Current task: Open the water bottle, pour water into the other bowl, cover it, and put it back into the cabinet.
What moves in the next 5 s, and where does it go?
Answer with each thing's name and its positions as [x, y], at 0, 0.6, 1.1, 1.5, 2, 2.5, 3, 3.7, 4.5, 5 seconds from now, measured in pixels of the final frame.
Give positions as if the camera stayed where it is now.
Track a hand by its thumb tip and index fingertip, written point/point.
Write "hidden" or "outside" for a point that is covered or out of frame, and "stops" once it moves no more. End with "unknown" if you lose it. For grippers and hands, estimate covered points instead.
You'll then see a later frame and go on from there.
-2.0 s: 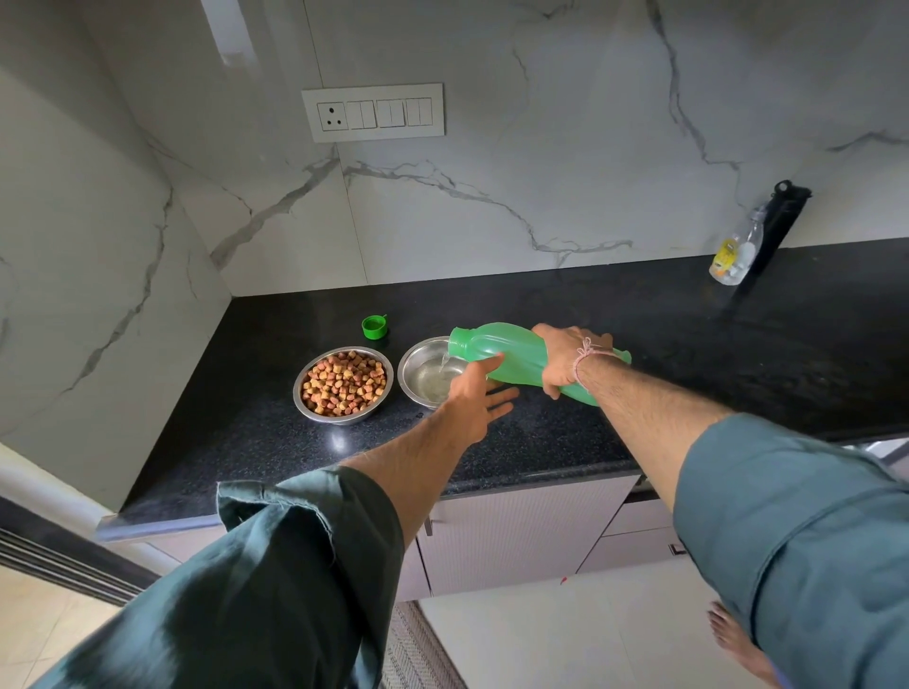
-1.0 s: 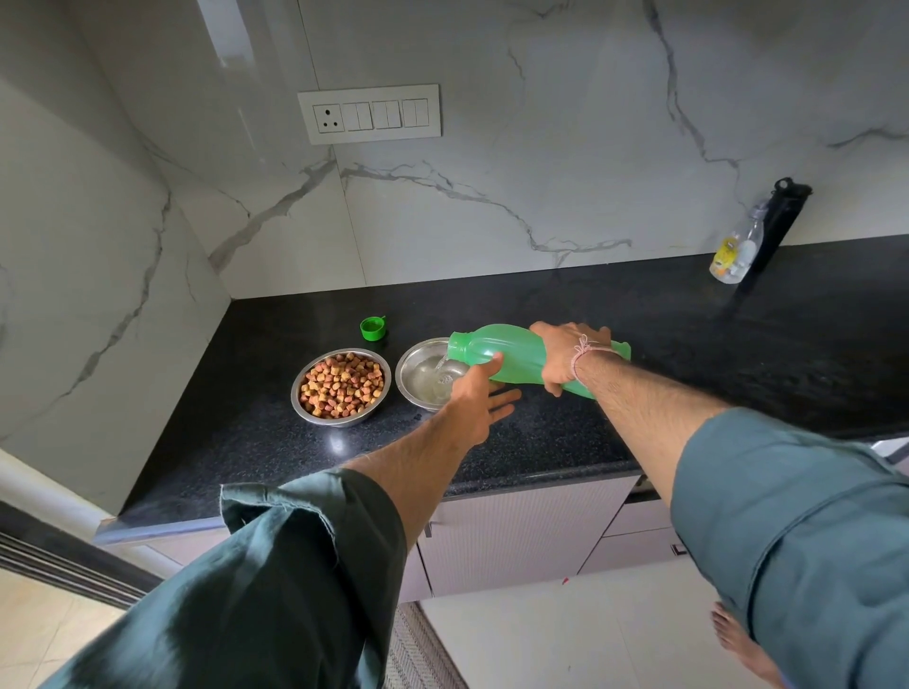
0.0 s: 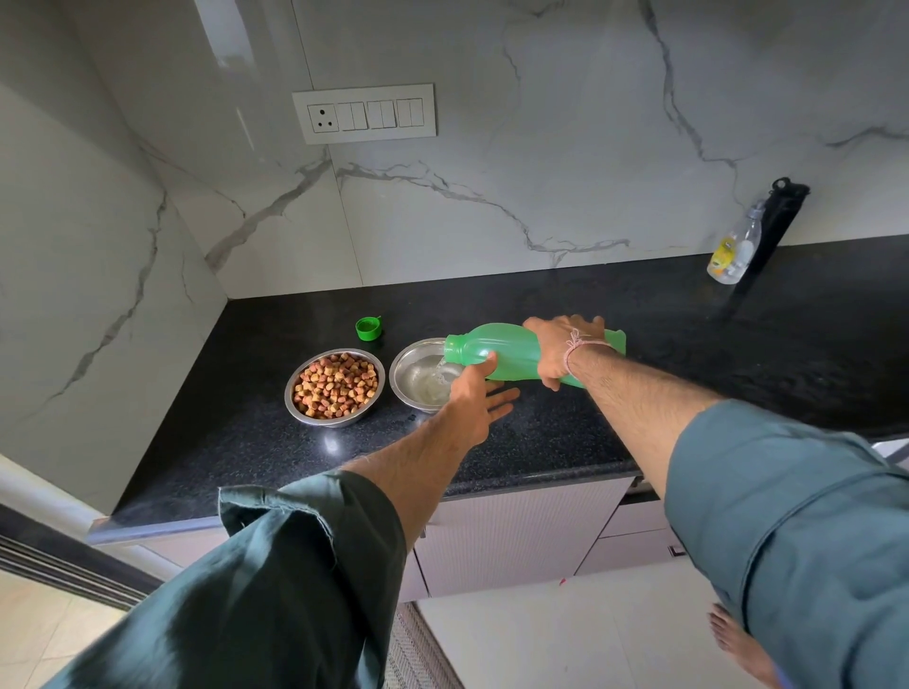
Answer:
green plastic water bottle: [535, 354] [536, 351] [535, 348] [531, 345] [528, 344] [524, 343] stops
left hand: [497, 357]/[497, 365] [498, 355]/[498, 363] [498, 353]/[497, 362] [494, 351]/[493, 360] [490, 351]/[489, 360] [486, 351]/[487, 360] [486, 354]/[489, 361] [486, 355]/[489, 363] [484, 358]/[487, 365] [478, 358]/[483, 364]
right hand: [554, 392]/[533, 333] [555, 389]/[533, 331] [555, 386]/[531, 327] [550, 383]/[527, 326] [549, 381]/[525, 326] [545, 379]/[521, 326] [547, 378]/[521, 326] [546, 376]/[520, 328] [542, 374]/[518, 327] [537, 370]/[512, 325]

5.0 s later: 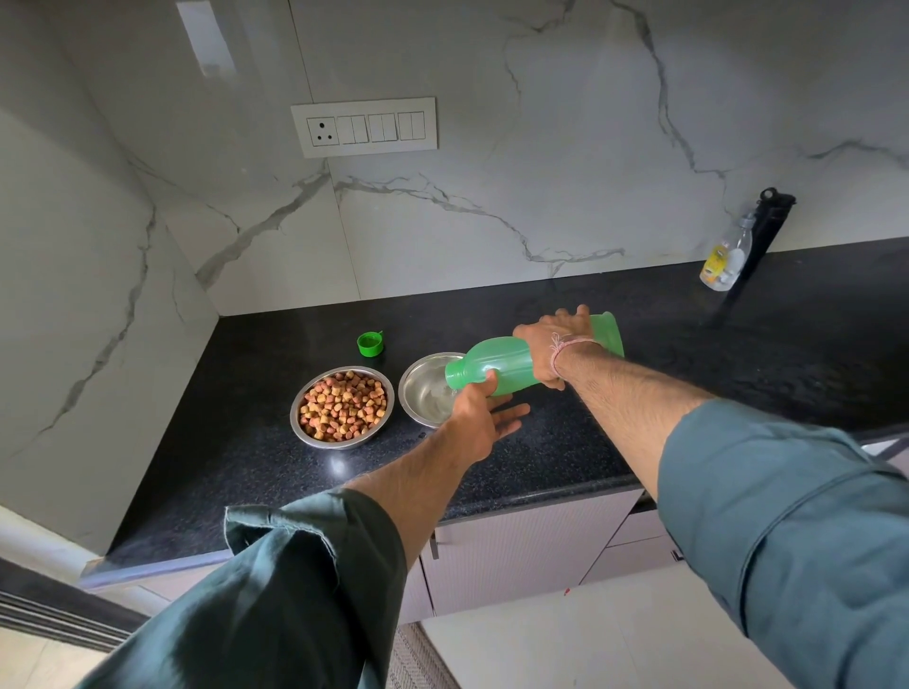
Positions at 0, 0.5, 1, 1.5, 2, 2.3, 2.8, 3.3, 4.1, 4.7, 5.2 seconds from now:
green plastic water bottle: [535, 357] [533, 353] [527, 361] [511, 358] [440, 263] [410, 260] [402, 294] [399, 298] [385, 315] stops
green bottle cap: [369, 344] [369, 344] [369, 344] [369, 344] [369, 344] [369, 344] [369, 344] [373, 336] [361, 253] [376, 249] [382, 254]
left hand: [495, 374]/[498, 379] [493, 372]/[497, 377] [489, 372]/[493, 378] [485, 347]/[479, 354] [448, 252]/[405, 237] [417, 250]/[387, 232] [370, 343]/[358, 312] [376, 351]/[367, 330] [358, 267]/[363, 237] [388, 259]/[380, 237] [391, 270]/[388, 246]
right hand: [557, 386]/[527, 340] [554, 380]/[523, 336] [550, 396]/[525, 343] [513, 400]/[518, 333] [419, 292]/[456, 218] [393, 271]/[413, 198] [391, 308]/[406, 256] [391, 315]/[404, 266] [378, 332]/[389, 274] stops

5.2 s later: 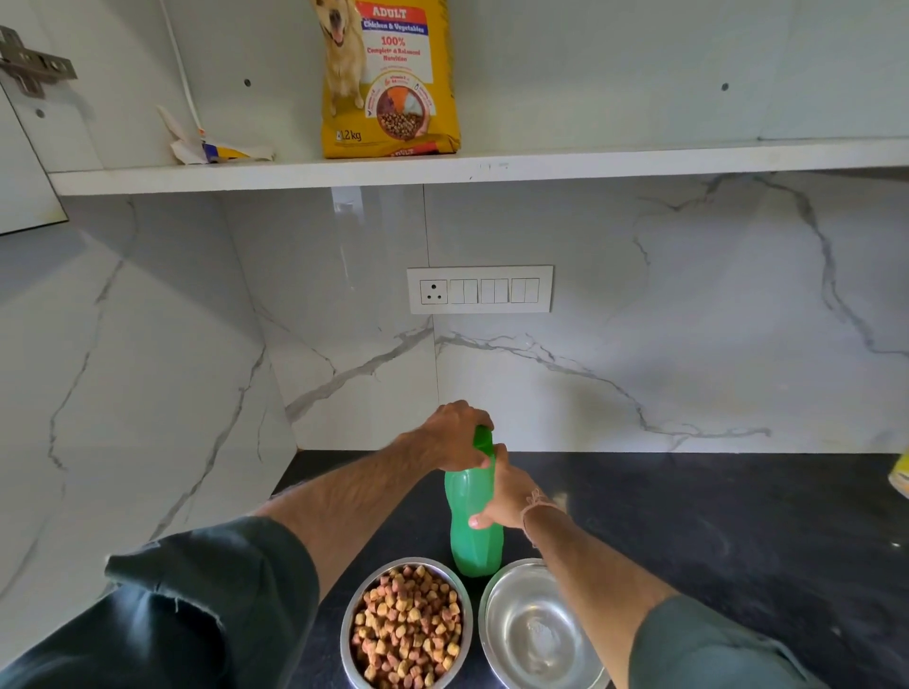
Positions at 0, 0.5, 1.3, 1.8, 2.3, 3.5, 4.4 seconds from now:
green plastic water bottle: [474, 509] [467, 509] [470, 508] [469, 508] [470, 508] [468, 508] [463, 481]
green bottle cap: [481, 438] [469, 436] [478, 437] [478, 443] [476, 442] [477, 441] [456, 398]
left hand: [489, 458]/[488, 423] [486, 444]/[462, 420] [492, 452]/[471, 421] [472, 456]/[493, 435] [474, 452]/[488, 426] [483, 462]/[487, 424] [479, 406]/[465, 385]
right hand: [465, 524]/[484, 457] [441, 495]/[469, 458] [445, 498]/[471, 462] [446, 498]/[471, 464] [445, 499]/[471, 464] [444, 497]/[465, 463] [440, 482]/[466, 424]

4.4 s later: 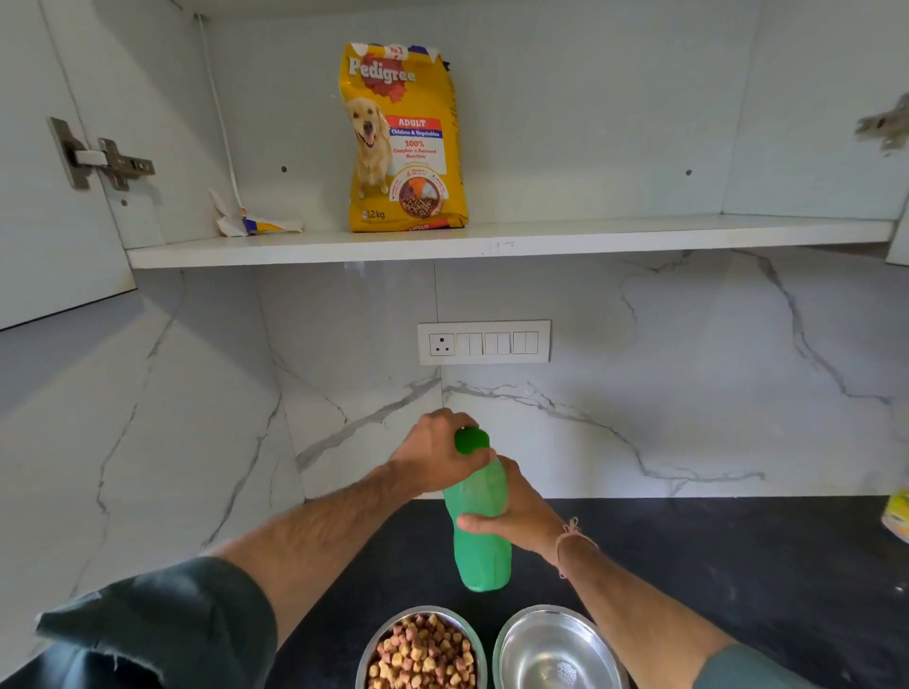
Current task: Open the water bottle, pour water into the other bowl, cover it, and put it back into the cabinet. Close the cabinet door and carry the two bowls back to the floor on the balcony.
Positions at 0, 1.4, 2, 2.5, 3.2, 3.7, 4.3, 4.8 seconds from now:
green plastic water bottle: [479, 519] [525, 97] [531, 124] [529, 130] [537, 124] stops
green bottle cap: [472, 440] outside outside [530, 15] [538, 6] stops
cabinet door with instruction sheet: [900, 239] [900, 239] [900, 239] [900, 239] [900, 239] [900, 239] outside outside
left hand: [490, 449]/[476, 430] [550, 186]/[490, 153] [551, 203]/[504, 170] [545, 203]/[504, 172] [626, 249]/[598, 226] outside unknown
right hand: [455, 523]/[476, 467] [497, 144]/[545, 106] [509, 166]/[549, 148] [507, 169]/[545, 153] [665, 186]/[701, 145] outside unknown

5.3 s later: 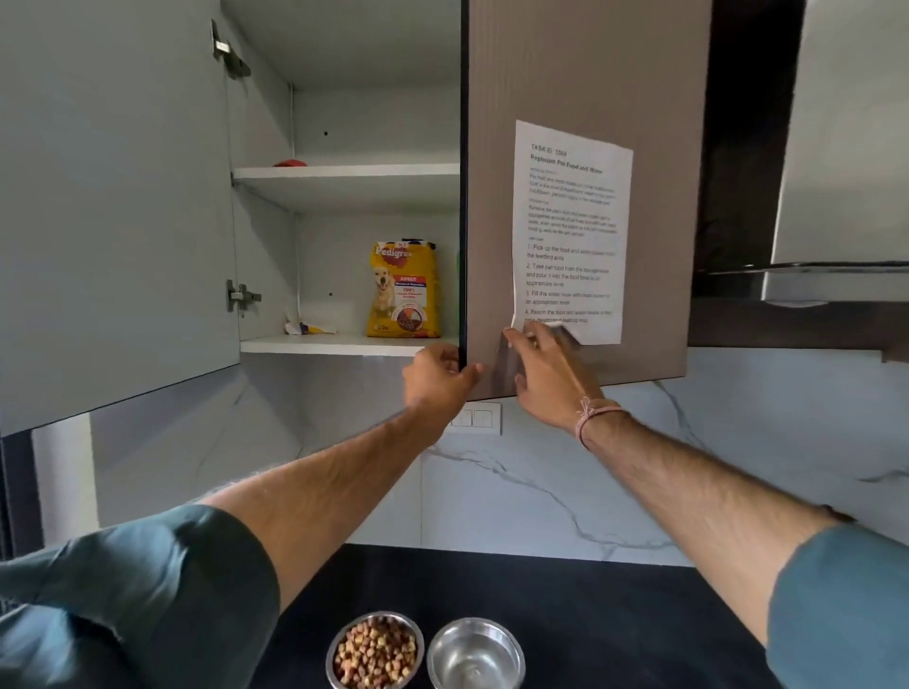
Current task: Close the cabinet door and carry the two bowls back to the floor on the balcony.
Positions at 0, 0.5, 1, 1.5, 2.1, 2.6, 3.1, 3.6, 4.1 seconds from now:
cabinet door with instruction sheet: [582, 196] [558, 225] [563, 238] [550, 250] [502, 208] stops
cabinet door labelled WS 19: [114, 202] [114, 202] [114, 202] [114, 202] [114, 202] outside [23, 143] [233, 203] [309, 226]
left hand: [481, 362]/[462, 353] [452, 349]/[434, 335] [449, 343]/[434, 333] [434, 346]/[417, 340] [240, 391]/[239, 405] [60, 416]/[26, 398] [182, 410]/[173, 372] [333, 415]/[328, 366] [387, 410]/[385, 351]
right hand: [525, 384]/[511, 335] [494, 376]/[481, 327] [472, 344]/[471, 332] [457, 347]/[459, 329] [323, 337]/[319, 311] [73, 340]/[41, 291] [153, 353]/[163, 285] [339, 365]/[346, 298] [395, 351]/[406, 293]

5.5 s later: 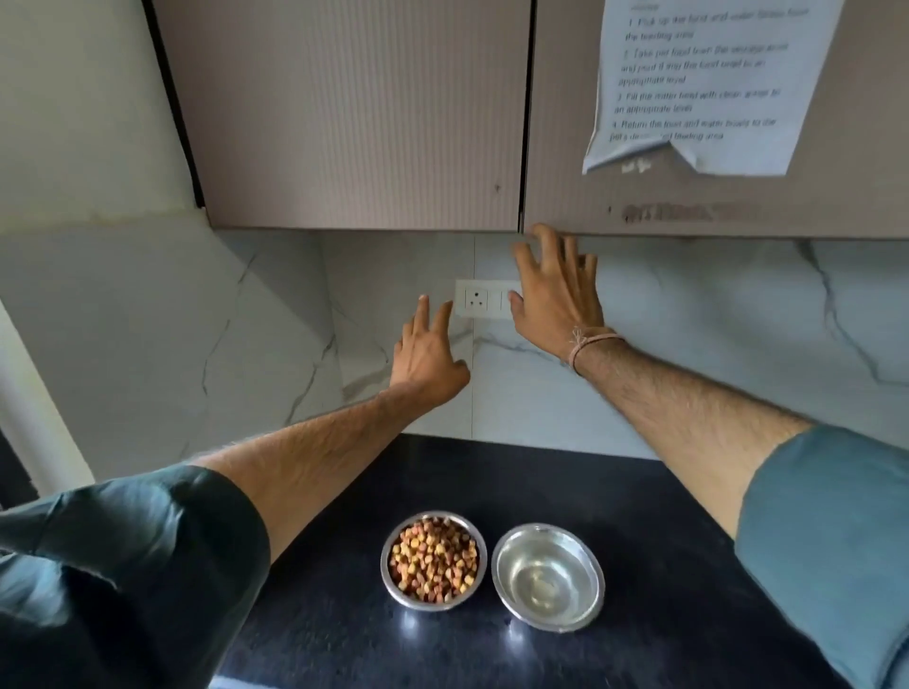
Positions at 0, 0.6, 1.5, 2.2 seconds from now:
steel bowl of dog kibble: [433, 560] [434, 559] [418, 578] outside
steel water bowl: [547, 575] [547, 575] [535, 585] outside
left hand: [457, 369]/[445, 301] [394, 552]/[379, 545] [369, 594]/[372, 592] outside
right hand: [517, 303]/[521, 256] [555, 538]/[578, 508] [584, 589]/[589, 579] [435, 676]/[438, 653]

